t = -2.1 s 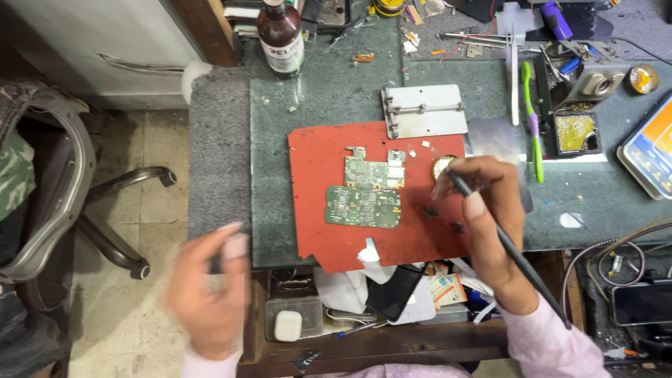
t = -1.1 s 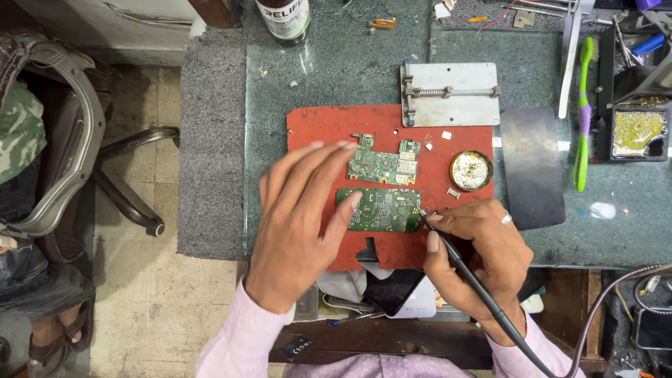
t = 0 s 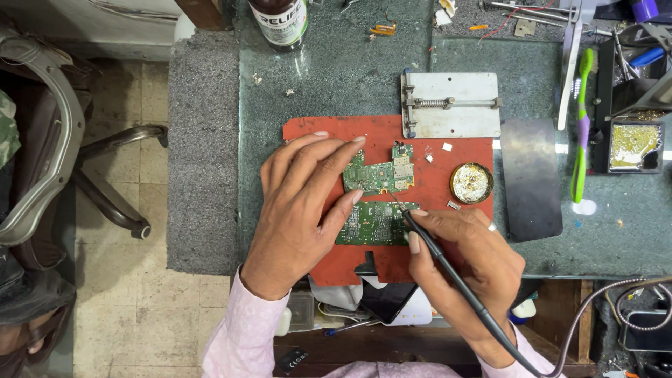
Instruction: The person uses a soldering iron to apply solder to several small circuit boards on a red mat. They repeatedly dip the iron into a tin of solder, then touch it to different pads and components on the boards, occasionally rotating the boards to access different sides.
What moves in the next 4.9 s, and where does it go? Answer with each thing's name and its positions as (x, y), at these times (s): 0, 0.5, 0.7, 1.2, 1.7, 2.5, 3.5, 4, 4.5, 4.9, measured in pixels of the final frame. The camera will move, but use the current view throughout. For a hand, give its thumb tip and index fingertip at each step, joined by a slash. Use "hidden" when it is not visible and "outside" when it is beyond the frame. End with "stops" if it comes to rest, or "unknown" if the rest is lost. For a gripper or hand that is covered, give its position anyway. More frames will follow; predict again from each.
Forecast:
black soldering iron: (449, 271) (437, 255) (437, 255) (435, 254) (436, 255) (435, 255) (433, 251) stops
right hand: (415, 235)/(426, 216) (404, 222)/(418, 214) (404, 221)/(418, 211) (404, 221)/(415, 211) (402, 222)/(415, 219) (402, 221)/(415, 216) (402, 221)/(412, 216) (402, 221)/(414, 219) (406, 218)/(414, 209) (405, 217)/(415, 210)

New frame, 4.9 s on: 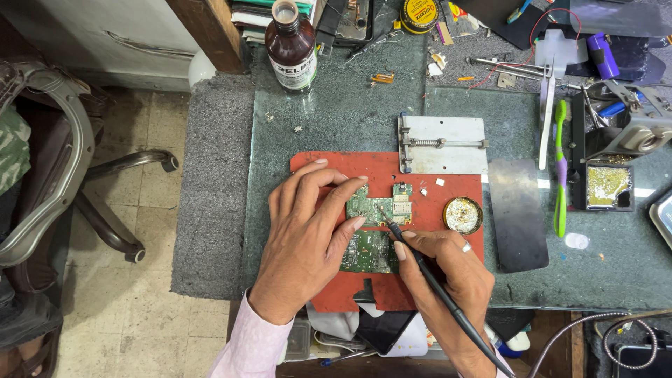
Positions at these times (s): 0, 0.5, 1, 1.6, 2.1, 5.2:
black soldering iron: (428, 277) (429, 275) (430, 275) (429, 275) (431, 276) (457, 298)
left hand: (361, 223)/(361, 181) (363, 224)/(363, 182) (362, 224)/(363, 182) (362, 224)/(363, 182) (362, 225)/(363, 183) outside
right hand: (401, 246)/(411, 239) (401, 246)/(410, 237) (400, 245)/(412, 236) (401, 246)/(411, 237) (401, 246)/(411, 238) (438, 253)/(443, 237)

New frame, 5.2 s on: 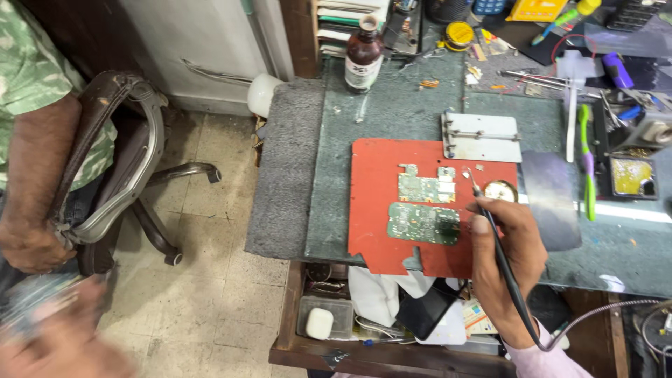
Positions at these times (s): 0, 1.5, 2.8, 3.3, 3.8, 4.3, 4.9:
black soldering iron: (502, 255) (542, 220) stops
small blue circuit board: (40, 299) (470, 198) (469, 207) stops
left hand: (43, 314)/(28, 316) (460, 194)/(469, 169) (453, 205)/(463, 182) (459, 210)/(464, 181) (456, 210)/(462, 182) stops
right hand: (483, 216)/(487, 204) (493, 214)/(513, 194) (495, 215)/(514, 199) stops

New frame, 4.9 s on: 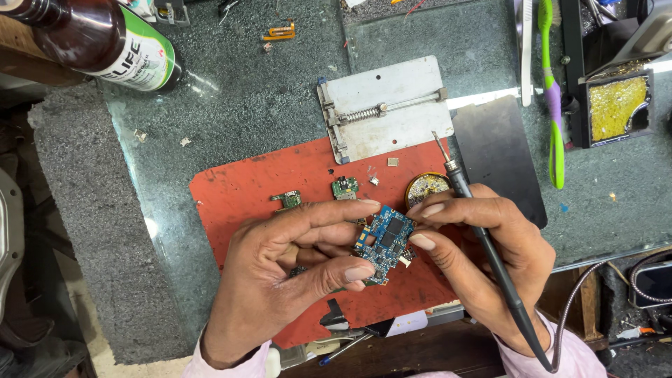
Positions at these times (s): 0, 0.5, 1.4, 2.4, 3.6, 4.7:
small blue circuit board: (383, 243) (383, 244) (383, 247) (383, 249) (383, 256) (383, 258)
left hand: (358, 268)/(365, 204) (358, 265)/(364, 203) (361, 271)/(366, 211) (360, 275)/(361, 213) (372, 303)/(376, 217) (375, 302)/(374, 219)

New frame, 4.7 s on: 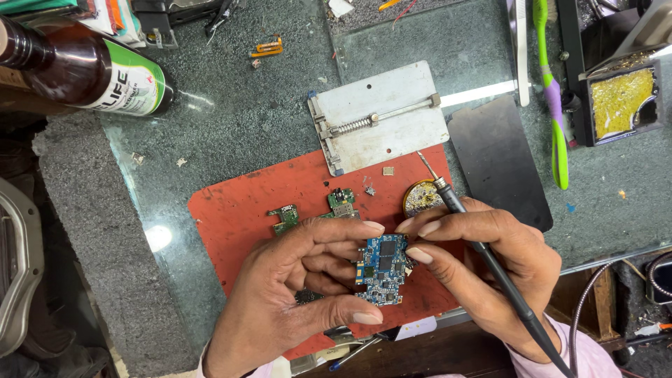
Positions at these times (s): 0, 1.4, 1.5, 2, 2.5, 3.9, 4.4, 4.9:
black soldering iron: (485, 253) (486, 254) (498, 255) (501, 270) (492, 319) (540, 272) (533, 273) (529, 282)
small blue circuit board: (382, 269) (379, 257) (364, 243) (251, 221) (255, 220) (253, 210) (250, 220) (249, 225)
left hand: (375, 315)/(372, 229) (365, 285)/(364, 210) (347, 259)/(346, 192) (208, 209)/(213, 172) (199, 220)/(188, 181) (264, 221)/(225, 185) (262, 233)/(230, 198) (255, 238)/(230, 203)
right hand: (418, 249)/(436, 232) (426, 237)/(434, 220) (447, 226)/(443, 210) (456, 232)/(472, 184) (420, 272)/(419, 252) (472, 222)/(465, 216) (468, 224)/(461, 214) (469, 228)/(461, 219)

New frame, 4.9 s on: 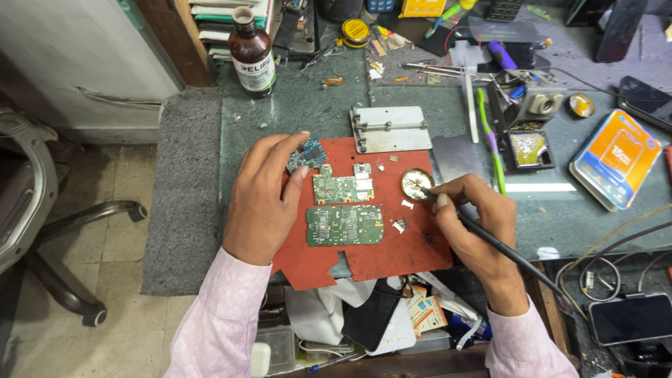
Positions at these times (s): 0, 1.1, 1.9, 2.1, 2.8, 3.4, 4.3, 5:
black soldering iron: (485, 236) (392, 251) (442, 253) (438, 260) (435, 266) (431, 266) stops
rounded dark green circuit board: (344, 225) (341, 207) (350, 200) stops
small blue circuit board: (307, 156) (283, 144) (343, 209) (341, 209) (346, 213) stops
left hand: (304, 171)/(304, 133) (278, 155)/(270, 119) (340, 202)/(342, 185) (349, 215)/(346, 186) (348, 236)/(349, 193) stops
right hand: (444, 197)/(439, 192) (352, 235)/(350, 211) (411, 215)/(405, 190) (403, 225)/(404, 210) (395, 235)/(404, 229) (390, 234)/(398, 228) stops

